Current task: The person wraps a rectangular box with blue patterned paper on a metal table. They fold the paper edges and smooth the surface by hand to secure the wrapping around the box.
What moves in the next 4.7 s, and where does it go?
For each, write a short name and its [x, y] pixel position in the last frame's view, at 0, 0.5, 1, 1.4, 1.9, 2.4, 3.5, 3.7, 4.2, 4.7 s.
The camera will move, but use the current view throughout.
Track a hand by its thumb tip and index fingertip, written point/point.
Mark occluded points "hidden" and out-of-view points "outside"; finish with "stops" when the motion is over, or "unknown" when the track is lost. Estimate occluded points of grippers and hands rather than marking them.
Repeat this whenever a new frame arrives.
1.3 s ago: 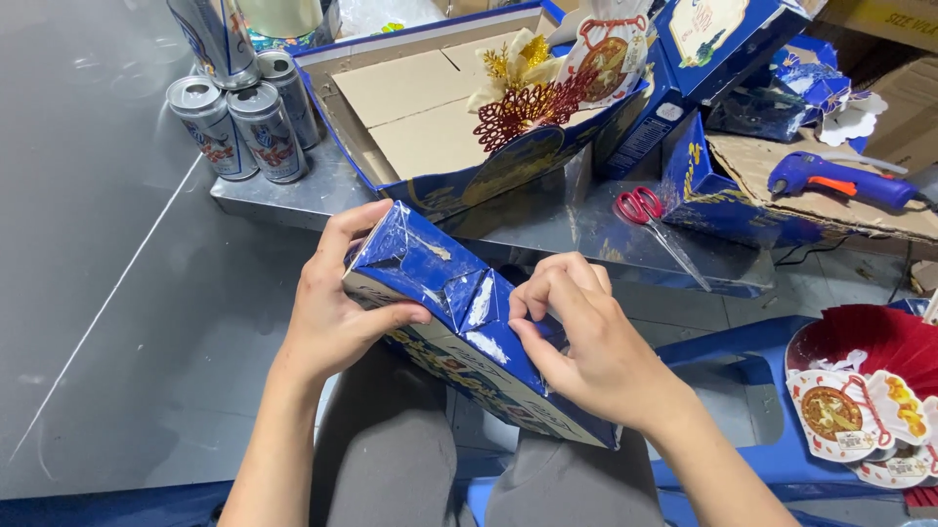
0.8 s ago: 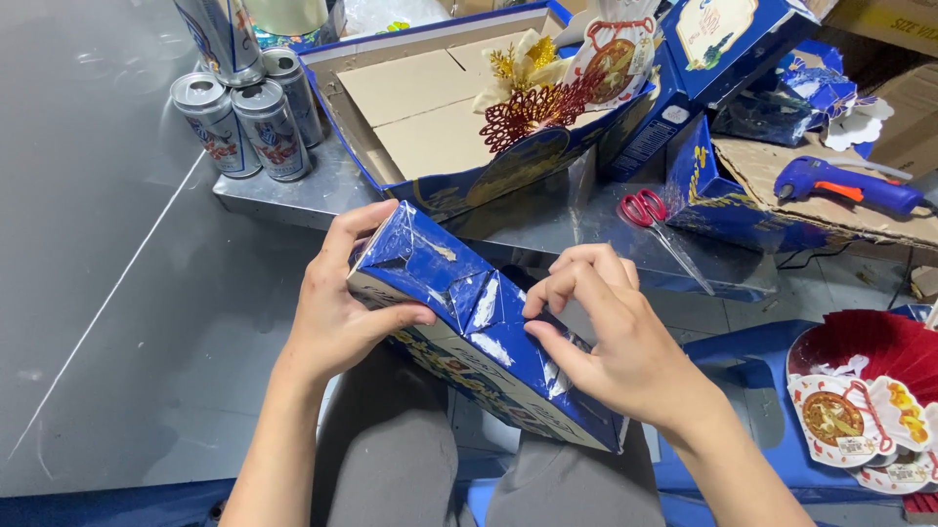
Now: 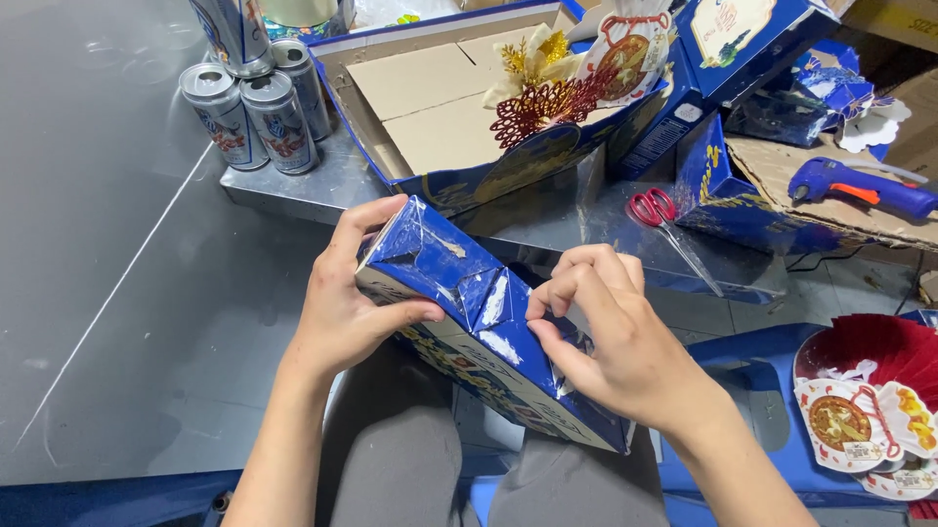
right hand: [538, 326]/[541, 312] [546, 320]/[543, 326] [531, 329]/[536, 317] [552, 318]/[575, 324] [527, 328]/[536, 326] [522, 325]/[525, 309] [643, 298]/[671, 295] [665, 297]/[672, 290] [726, 296]/[701, 294] [587, 341]/[597, 321]

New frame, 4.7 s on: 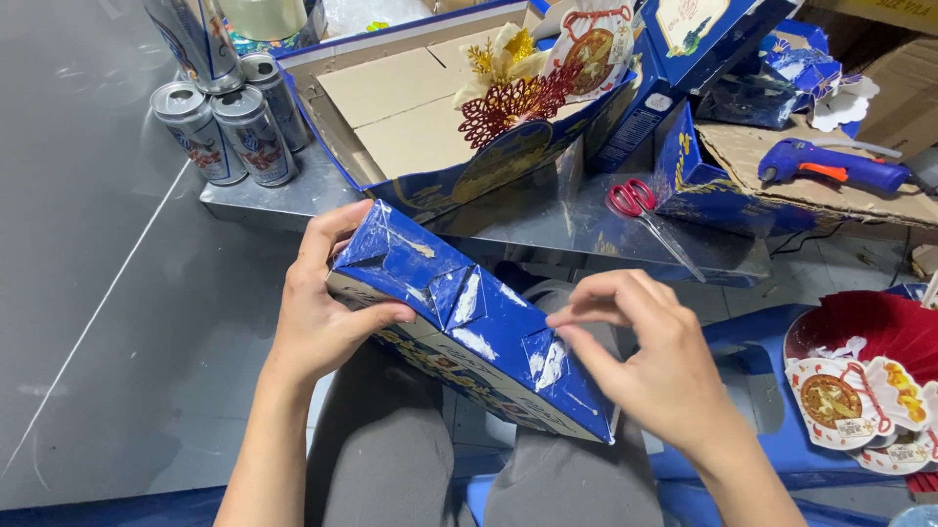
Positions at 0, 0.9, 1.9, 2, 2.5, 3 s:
right hand: [560, 333]/[568, 312] [544, 347]/[561, 332] [575, 337]/[601, 341] [585, 332]/[623, 333] [654, 302]/[638, 272] [572, 385]/[564, 354]

